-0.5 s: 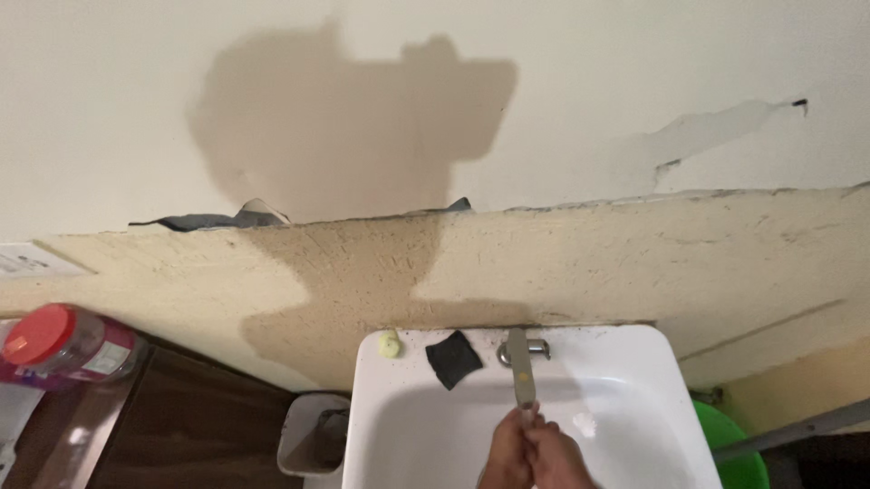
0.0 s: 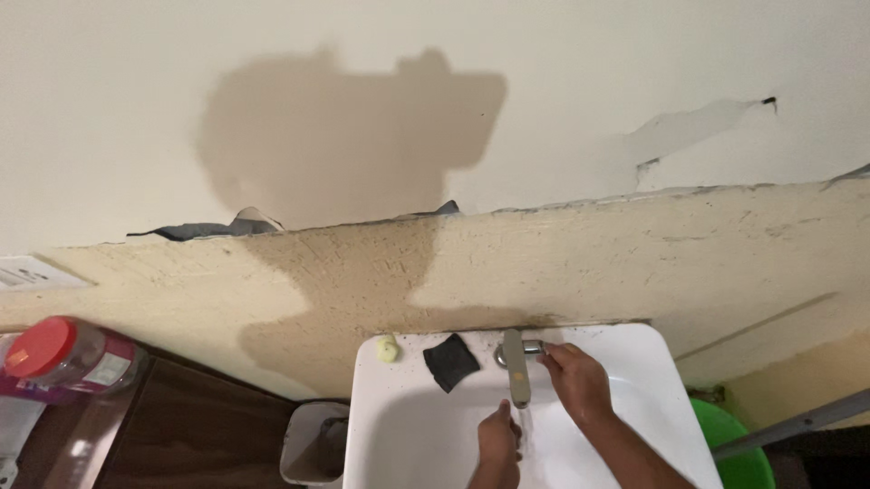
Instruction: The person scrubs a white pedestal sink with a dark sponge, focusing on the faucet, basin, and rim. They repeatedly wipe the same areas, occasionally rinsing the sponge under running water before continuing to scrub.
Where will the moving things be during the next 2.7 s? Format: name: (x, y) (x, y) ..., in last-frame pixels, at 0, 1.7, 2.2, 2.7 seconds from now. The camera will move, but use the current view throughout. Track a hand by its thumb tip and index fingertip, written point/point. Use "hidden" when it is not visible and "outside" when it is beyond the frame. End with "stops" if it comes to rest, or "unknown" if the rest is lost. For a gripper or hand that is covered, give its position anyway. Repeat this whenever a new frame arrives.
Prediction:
left hand: (508, 406)/(514, 420) (530, 457)/(533, 454) unknown
right hand: (542, 355)/(546, 348) (559, 446)/(538, 447) (518, 457)/(509, 475) (551, 475)/(556, 476)

